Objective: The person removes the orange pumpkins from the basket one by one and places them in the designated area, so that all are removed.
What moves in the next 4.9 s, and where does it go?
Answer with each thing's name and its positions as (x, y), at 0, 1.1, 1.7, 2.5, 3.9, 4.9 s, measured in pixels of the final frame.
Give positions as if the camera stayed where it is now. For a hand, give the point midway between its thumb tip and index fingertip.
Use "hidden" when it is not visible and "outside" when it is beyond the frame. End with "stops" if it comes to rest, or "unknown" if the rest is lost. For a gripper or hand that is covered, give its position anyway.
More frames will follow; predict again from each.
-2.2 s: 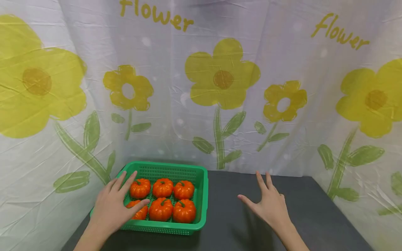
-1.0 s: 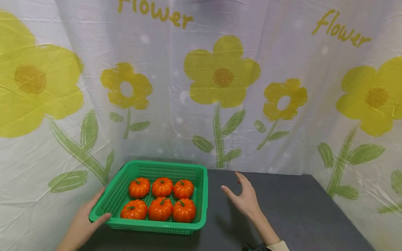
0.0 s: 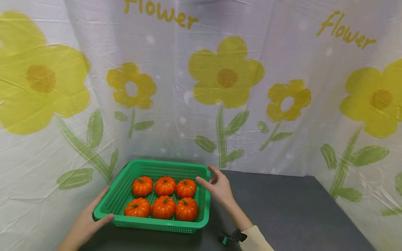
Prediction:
small orange pumpkin: (186, 188) (186, 188) (186, 188) (185, 188) (182, 177) (200, 177)
right hand: (199, 171) (183, 167) (180, 175) (179, 191) (178, 174) (200, 173)

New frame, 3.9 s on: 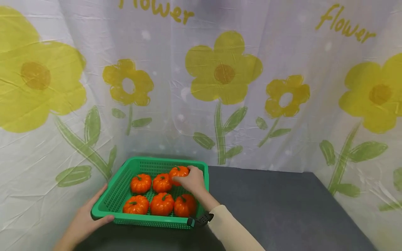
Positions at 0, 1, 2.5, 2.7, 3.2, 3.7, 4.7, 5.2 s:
small orange pumpkin: (180, 175) (197, 174) (268, 182) (273, 183) (292, 191) (297, 196) stops
right hand: (176, 171) (198, 171) (268, 180) (275, 182) (293, 189) (298, 194) stops

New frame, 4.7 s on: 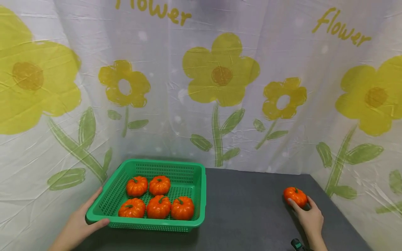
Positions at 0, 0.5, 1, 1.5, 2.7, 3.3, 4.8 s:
right hand: (295, 196) (295, 197) (298, 196) (300, 189) (245, 173) (226, 171) (196, 157)

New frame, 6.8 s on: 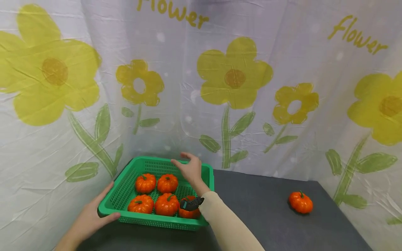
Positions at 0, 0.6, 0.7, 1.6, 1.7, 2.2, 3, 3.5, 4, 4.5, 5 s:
small orange pumpkin: (168, 184) (168, 184) (168, 184) (167, 183) (167, 183) (167, 183) (167, 180) (166, 180) (171, 177) (177, 176) (185, 174)
right hand: (173, 156) (164, 170) (165, 172) (167, 183) (167, 183) (166, 183) (167, 179) (165, 178) (170, 176) (177, 175) (186, 174)

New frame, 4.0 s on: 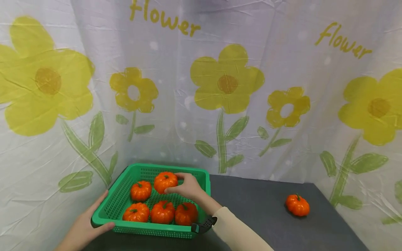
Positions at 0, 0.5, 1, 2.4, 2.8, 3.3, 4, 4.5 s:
small orange pumpkin: (166, 183) (172, 182) (181, 180) (224, 185) (237, 192) (252, 196) (262, 199) (272, 202)
right hand: (165, 182) (173, 181) (181, 180) (224, 186) (236, 192) (252, 197) (263, 201) (271, 203)

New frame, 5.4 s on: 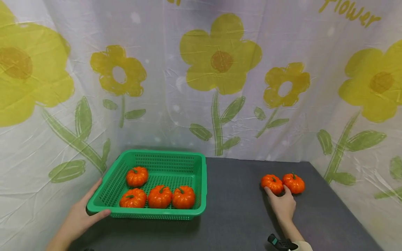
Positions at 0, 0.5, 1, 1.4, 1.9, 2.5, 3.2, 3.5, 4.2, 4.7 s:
right hand: (271, 186) (272, 186) (271, 186) (272, 185) (273, 183) (264, 178) (246, 170) (231, 169) (209, 164) (197, 157)

